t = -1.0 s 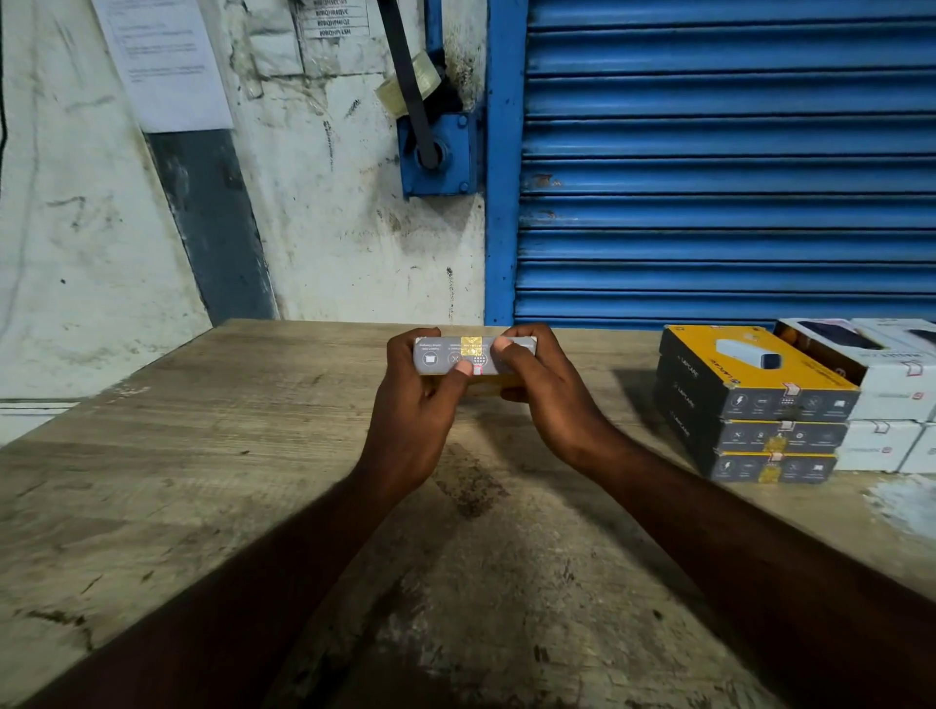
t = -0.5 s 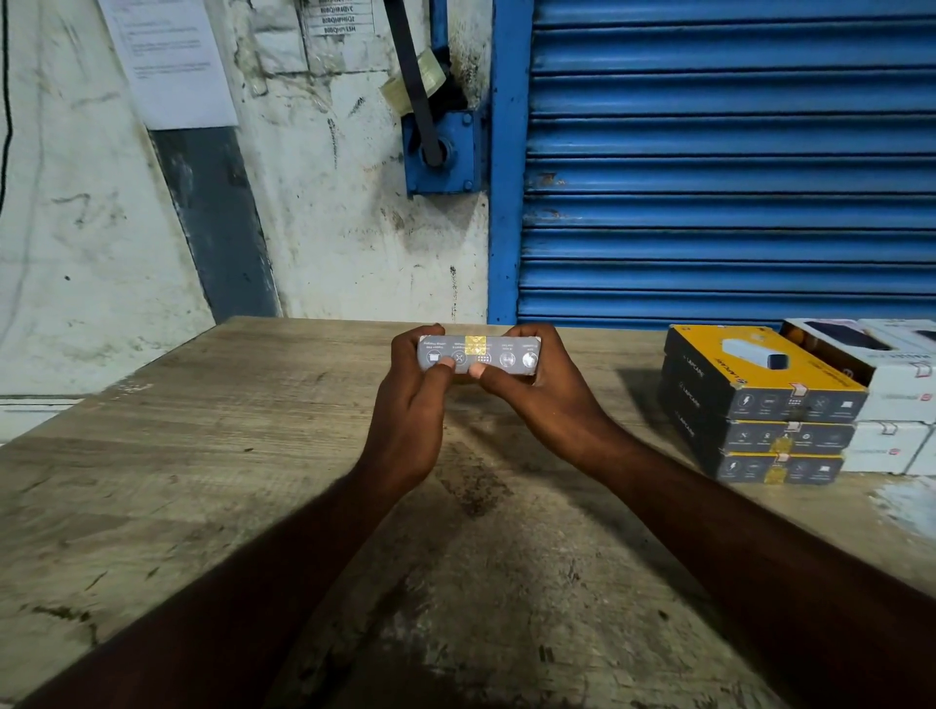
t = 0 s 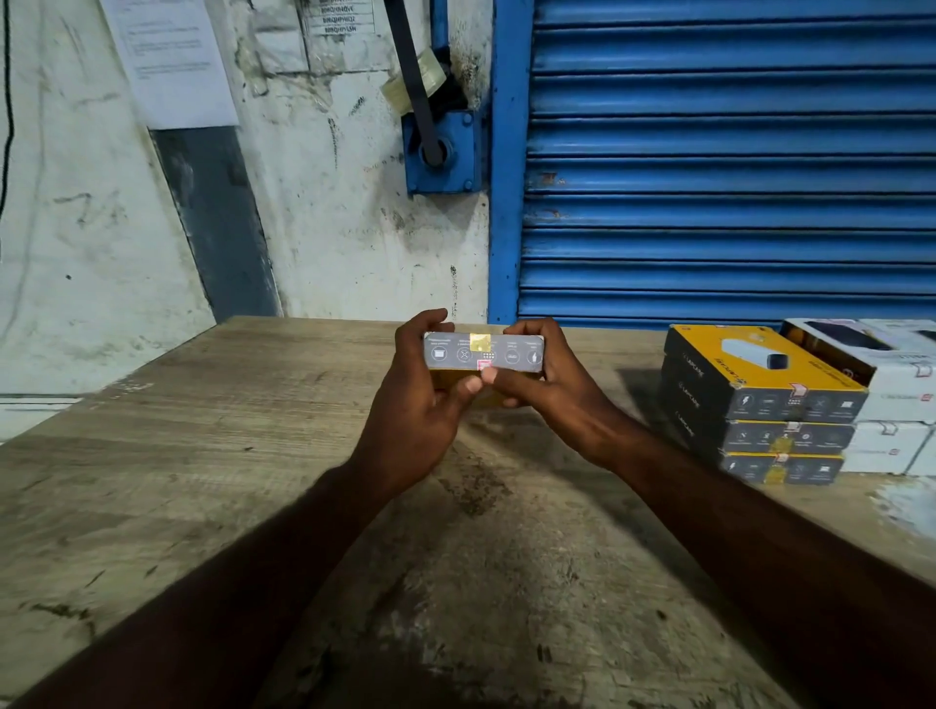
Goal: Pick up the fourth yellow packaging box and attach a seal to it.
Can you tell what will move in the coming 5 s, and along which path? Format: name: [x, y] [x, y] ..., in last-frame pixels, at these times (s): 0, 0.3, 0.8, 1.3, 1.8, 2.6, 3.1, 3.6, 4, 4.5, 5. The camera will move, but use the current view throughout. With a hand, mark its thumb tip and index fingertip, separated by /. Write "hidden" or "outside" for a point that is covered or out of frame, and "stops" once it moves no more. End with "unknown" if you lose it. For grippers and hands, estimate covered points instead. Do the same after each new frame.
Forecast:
yellow and gray packaging box: [483, 361] [485, 379] [475, 383] [487, 380] [482, 358] [510, 354] [610, 334] [741, 331] [763, 333] [767, 334] [774, 335]
left hand: [477, 376]/[443, 310] [452, 353]/[439, 307] [471, 359]/[433, 308] [474, 378]/[442, 310] [453, 374]/[448, 335] [465, 351]/[470, 347] [568, 314]/[563, 334] [713, 306]/[703, 324] [735, 311]/[730, 328] [737, 313]/[730, 334] [743, 318]/[736, 344]
right hand: [484, 372]/[507, 341] [491, 356]/[514, 327] [494, 368]/[504, 328] [495, 363]/[525, 319] [511, 356]/[511, 343] [549, 336]/[548, 344] [636, 307]/[661, 317] [762, 311]/[795, 314] [785, 312]/[831, 315] [796, 312]/[835, 312] [798, 312]/[839, 315]

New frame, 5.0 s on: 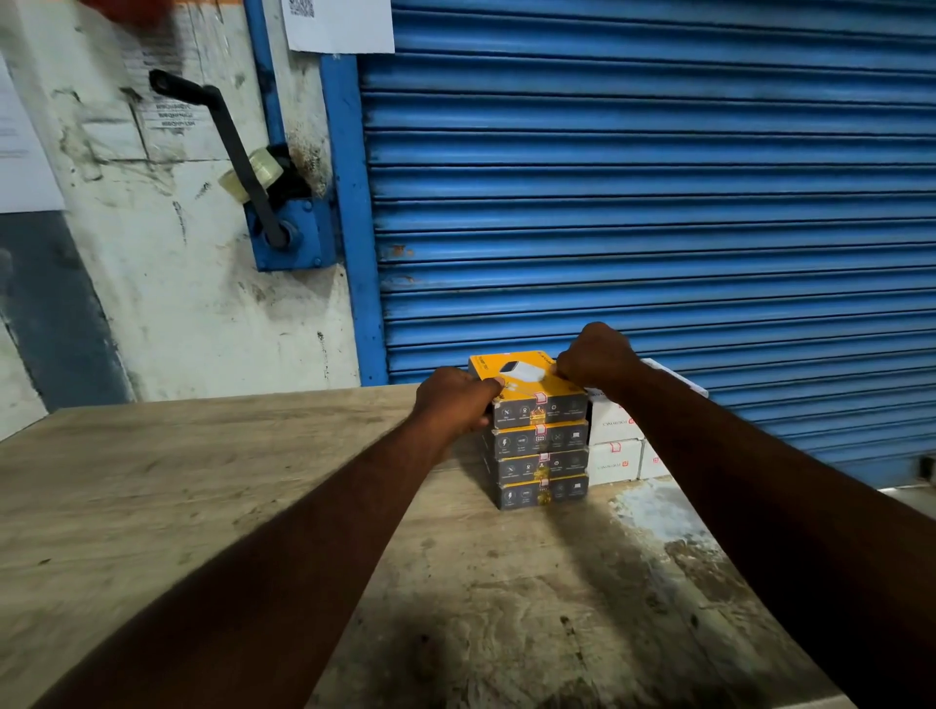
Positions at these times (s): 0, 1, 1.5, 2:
left hand: [500, 376]/[497, 397] [504, 385]/[500, 397] [503, 380]/[501, 403] [510, 361]/[480, 363]

